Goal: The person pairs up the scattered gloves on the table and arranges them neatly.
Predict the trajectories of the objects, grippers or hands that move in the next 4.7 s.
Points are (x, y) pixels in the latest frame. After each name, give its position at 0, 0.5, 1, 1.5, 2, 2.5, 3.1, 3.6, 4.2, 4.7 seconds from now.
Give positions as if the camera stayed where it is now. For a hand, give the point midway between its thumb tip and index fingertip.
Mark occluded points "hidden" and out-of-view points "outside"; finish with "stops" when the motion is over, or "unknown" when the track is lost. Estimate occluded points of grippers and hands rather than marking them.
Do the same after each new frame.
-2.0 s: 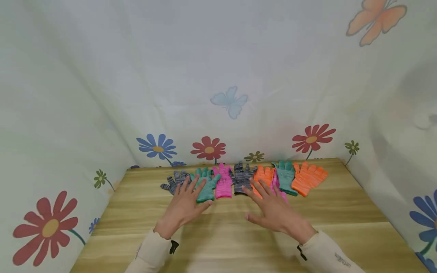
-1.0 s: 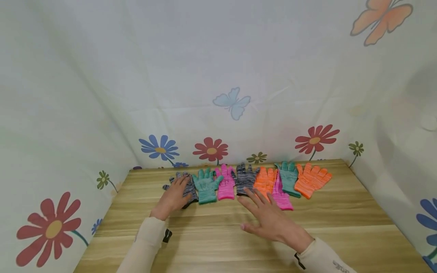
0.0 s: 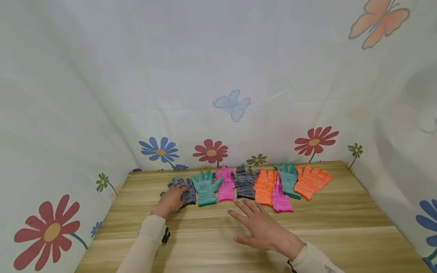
gray striped knit glove: (184, 193) (183, 191) (191, 192) (210, 195) (228, 207) (234, 221) (235, 238) (232, 240) (232, 239) (239, 235)
left hand: (183, 193) (178, 187) (184, 188) (200, 194) (217, 205) (224, 218) (229, 237) (228, 250) (228, 258) (236, 258)
right hand: (226, 222) (223, 219) (223, 212) (226, 207) (231, 207) (234, 219) (237, 232) (236, 240) (234, 242) (241, 239)

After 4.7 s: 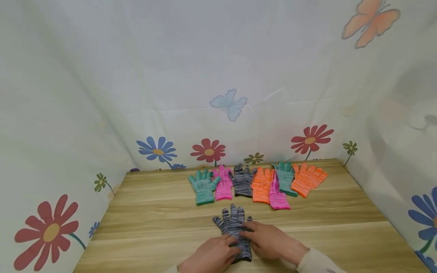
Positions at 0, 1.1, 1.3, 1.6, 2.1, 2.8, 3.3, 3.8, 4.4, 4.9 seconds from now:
gray striped knit glove: (237, 233) (246, 240) stops
gray striped knit glove: (243, 180) (243, 180) (243, 180) (243, 180) (243, 180) (241, 182) (241, 180) (242, 174) (245, 169) (245, 179)
left hand: (234, 255) (246, 266) (246, 266) (245, 267) (245, 267) (245, 266) (245, 265) (244, 263) stops
right hand: (239, 236) (249, 199) (246, 189) (240, 181) (236, 180) (234, 183) (235, 181) (236, 170) (241, 165) (242, 175)

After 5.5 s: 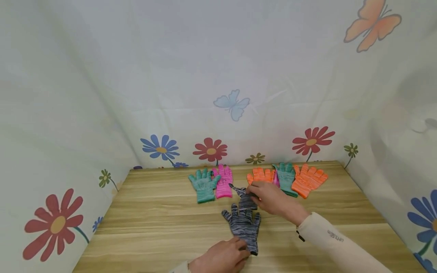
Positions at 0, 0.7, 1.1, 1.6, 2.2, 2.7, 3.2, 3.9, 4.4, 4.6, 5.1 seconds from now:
gray striped knit glove: (246, 199) (240, 217) (240, 218) (240, 218) (242, 220) (242, 220) (241, 220) (241, 217) (239, 214) (240, 216) (243, 219)
left hand: (243, 258) (243, 258) (242, 262) (241, 262) (241, 262) (236, 244) (226, 225) (230, 214) (230, 209) (231, 206) (238, 210)
right hand: (243, 196) (240, 215) (239, 227) (242, 229) (244, 237) (240, 241) (241, 234) (239, 220) (235, 219) (235, 211) (235, 203)

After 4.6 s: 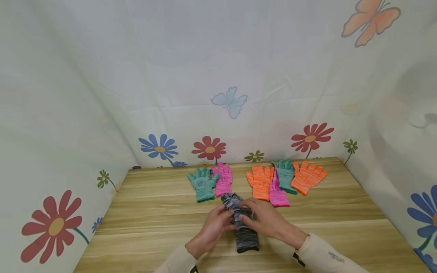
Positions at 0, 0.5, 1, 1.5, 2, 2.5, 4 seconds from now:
gray striped knit glove: (239, 214) (242, 217) (242, 216) (241, 220) (245, 223) stops
left hand: (230, 204) (237, 209) (228, 208) (226, 215) (228, 228) (231, 245) (241, 247)
right hand: (234, 209) (234, 201) (240, 198) (240, 206) (250, 205) (240, 237) (252, 211)

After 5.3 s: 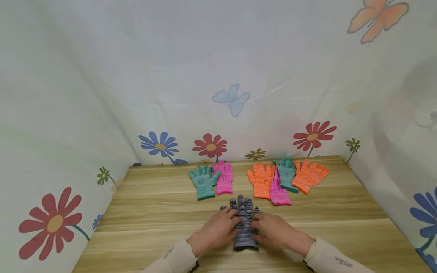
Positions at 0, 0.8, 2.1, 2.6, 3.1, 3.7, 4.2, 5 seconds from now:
gray striped knit glove: (244, 225) (240, 228) (203, 230) (189, 228) (173, 228) (173, 232) stops
gray striped knit glove: (245, 224) (241, 226) (204, 228) (191, 227) (174, 226) (174, 230) stops
left hand: (237, 223) (236, 231) (200, 232) (186, 231) (170, 232) (180, 213) (196, 193) (199, 181)
right hand: (247, 232) (248, 219) unknown

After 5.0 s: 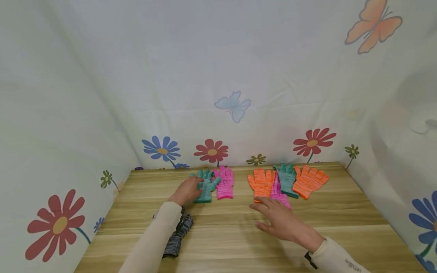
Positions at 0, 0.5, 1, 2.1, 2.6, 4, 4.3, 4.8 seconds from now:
teal knit glove: (205, 187) (206, 187) (206, 187) (207, 181) (219, 194) (223, 224) (223, 224) (227, 227)
left hand: (200, 185) (203, 189) (202, 191) (201, 182) (212, 197) (220, 229) (220, 231) (224, 236)
right hand: (248, 213) (248, 213) (248, 213) (246, 209) (245, 209) (236, 223) (233, 231) (235, 230)

